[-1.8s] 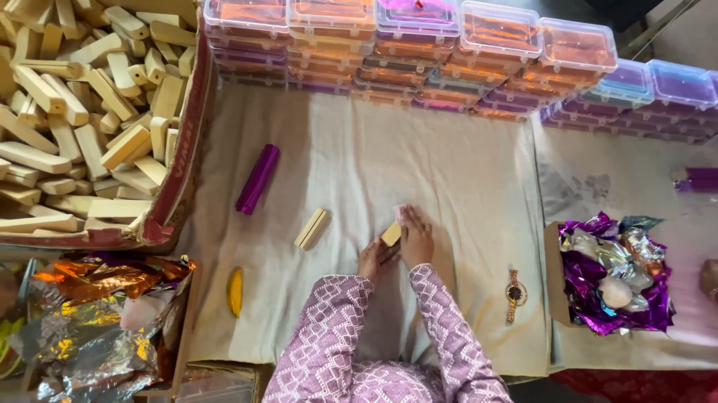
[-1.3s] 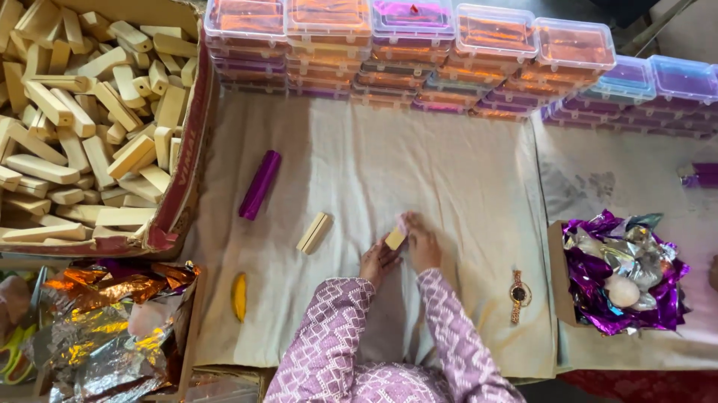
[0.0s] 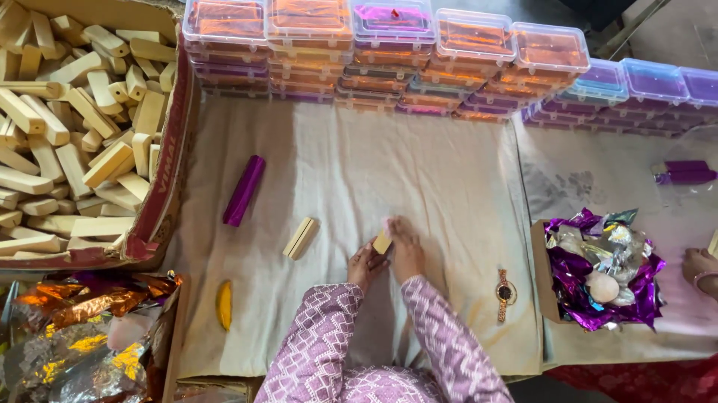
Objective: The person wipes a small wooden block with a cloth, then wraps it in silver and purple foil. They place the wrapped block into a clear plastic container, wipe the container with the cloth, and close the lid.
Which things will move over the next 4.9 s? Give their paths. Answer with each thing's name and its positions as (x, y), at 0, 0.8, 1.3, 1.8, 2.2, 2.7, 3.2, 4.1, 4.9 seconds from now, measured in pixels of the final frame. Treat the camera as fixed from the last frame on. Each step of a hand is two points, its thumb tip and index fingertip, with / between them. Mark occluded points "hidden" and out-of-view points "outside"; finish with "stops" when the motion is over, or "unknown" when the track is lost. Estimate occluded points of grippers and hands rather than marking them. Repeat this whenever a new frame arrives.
pink cloth: (389, 225) (376, 243) (377, 238) (381, 230) (390, 263) (398, 267) (399, 247) (392, 236) (403, 232)
left hand: (369, 244)/(377, 239) (366, 240)/(376, 238) (368, 243)/(376, 237) (360, 243)/(369, 244) (379, 249)/(376, 240) (373, 255)/(371, 236) (379, 259)/(373, 243) stops
right hand: (400, 243)/(391, 218) (387, 262)/(380, 237) (389, 256)/(381, 228) (387, 239)/(379, 220) (392, 265)/(393, 254) (402, 263)/(403, 254) (400, 249)/(400, 234) (394, 254)/(388, 233) (406, 248)/(396, 232)

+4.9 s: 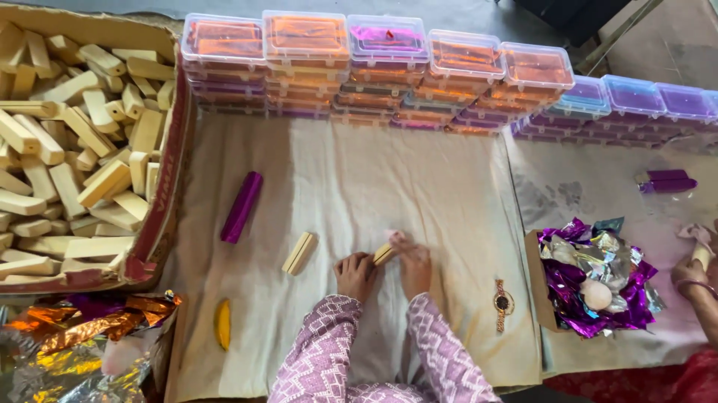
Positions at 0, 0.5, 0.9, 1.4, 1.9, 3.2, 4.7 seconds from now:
pink cloth: (398, 240) (389, 244) (377, 252) (378, 249) (390, 243) (380, 253) (383, 252)
right hand: (403, 255)/(391, 240) (399, 264)/(388, 250) (384, 275)/(376, 258) (383, 272)/(376, 255) (394, 264)/(388, 246) (390, 273)/(381, 252) (387, 278)/(379, 257)

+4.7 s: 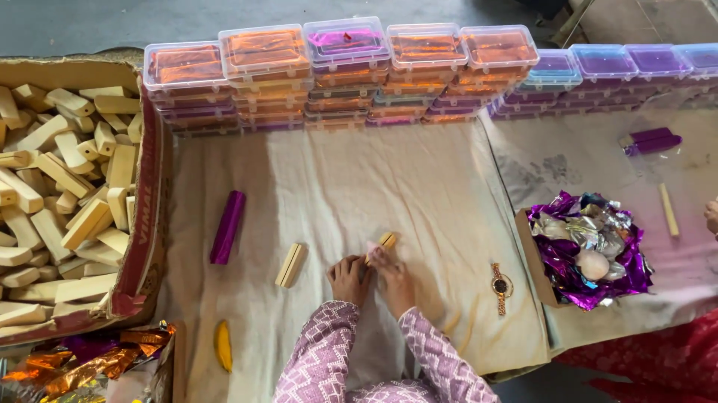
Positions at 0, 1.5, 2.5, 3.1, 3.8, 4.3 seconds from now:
pink cloth: (374, 252) (390, 234) (391, 230) (385, 238) (388, 238) (393, 232)
right hand: (381, 277)/(371, 257) (399, 256)/(385, 235) (399, 250)/(388, 233) (392, 262)/(385, 241) (398, 264)/(387, 243) (399, 255)/(389, 239)

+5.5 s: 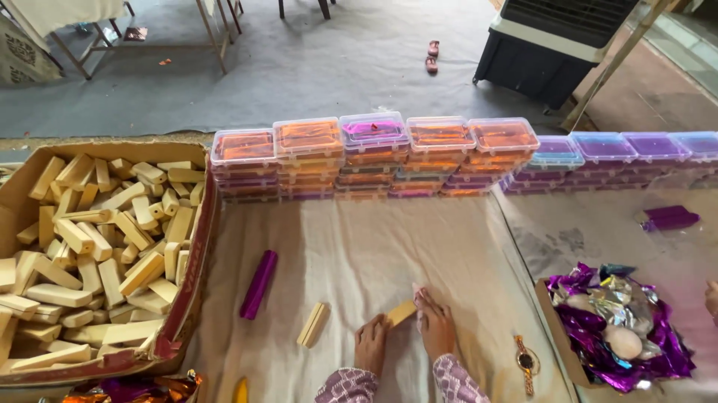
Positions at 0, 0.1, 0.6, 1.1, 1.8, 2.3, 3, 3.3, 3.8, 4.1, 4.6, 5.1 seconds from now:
small wooden block: (401, 312) (400, 312) (398, 317) (396, 316) (399, 313) (393, 318) (395, 312) (394, 313) (397, 313) (390, 318) (386, 315) (390, 319)
pink cloth: (418, 291) (414, 299) (407, 299) (409, 295) (389, 319) (403, 304) (393, 311) (406, 297) (412, 294) (399, 306) (392, 295) (397, 303)
right hand: (421, 312)/(414, 298) (419, 319)/(415, 297) (411, 321)/(404, 303) (414, 318)/(405, 299) (399, 347)/(386, 329) (411, 330)/(401, 314) (402, 331)/(392, 312) (410, 320)/(399, 305) (419, 316)/(408, 297) (404, 331)/(391, 309) (401, 313)/(393, 298) (403, 318)/(393, 305)

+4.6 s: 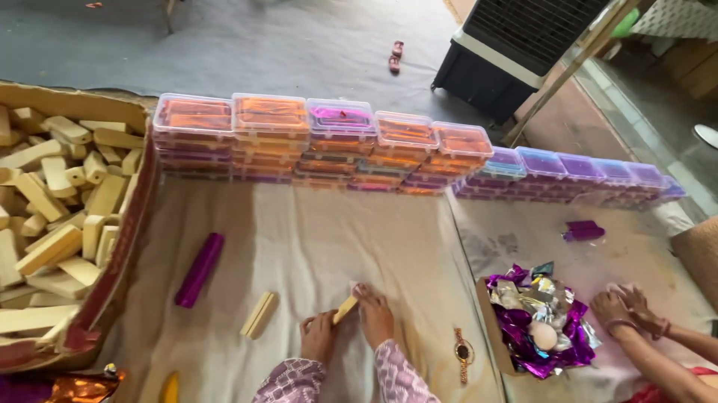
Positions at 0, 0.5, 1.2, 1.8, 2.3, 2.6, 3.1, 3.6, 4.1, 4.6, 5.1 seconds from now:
small wooden block: (346, 308) (350, 312) (368, 322) (357, 316) (349, 313) (348, 314) (350, 305) (355, 298) (358, 306) (364, 310) (350, 291)
small wooden block: (259, 315) (259, 315) (259, 315) (259, 315) (259, 315) (259, 315) (259, 315) (259, 315) (259, 315) (284, 305) (276, 308)
pink cloth: (356, 288) (359, 297) (374, 302) (367, 298) (363, 297) (361, 296) (365, 313) (359, 304) (400, 291) (425, 276) (425, 276)
left hand: (340, 324)/(338, 310) (344, 327)/(338, 305) (364, 340)/(360, 319) (354, 334)/(346, 318) (338, 329)/(342, 309) (342, 329)/(344, 307) (339, 330)/(340, 310) (338, 326)/(336, 313) (346, 330)/(344, 315) (290, 326)/(283, 313) (264, 326)/(260, 312)
right hand: (363, 306)/(356, 291) (364, 311)/(355, 298) (378, 327)/(370, 307) (368, 317)/(356, 301) (366, 319)/(359, 299) (362, 320)/(355, 301) (371, 320)/(361, 301) (357, 330)/(349, 305) (399, 290)/(398, 272) (376, 309)/(358, 289) (352, 305)/(347, 282)

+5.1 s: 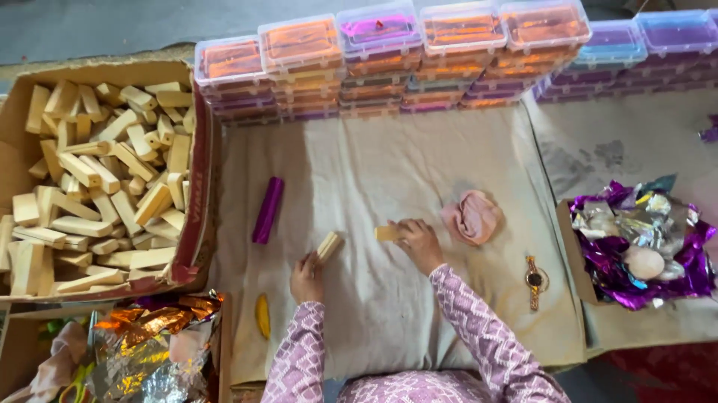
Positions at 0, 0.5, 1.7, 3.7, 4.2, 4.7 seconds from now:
small wooden block: (392, 233) (405, 245) hidden hidden hidden hidden
small wooden block: (326, 249) (397, 231) (397, 232) (388, 219) stops
left hand: (319, 264)/(315, 252) (387, 240)/(386, 227) (398, 241)/(392, 221) unknown
right hand: (397, 244)/(390, 223) (427, 248)/(434, 227) (445, 253)/(447, 238) unknown

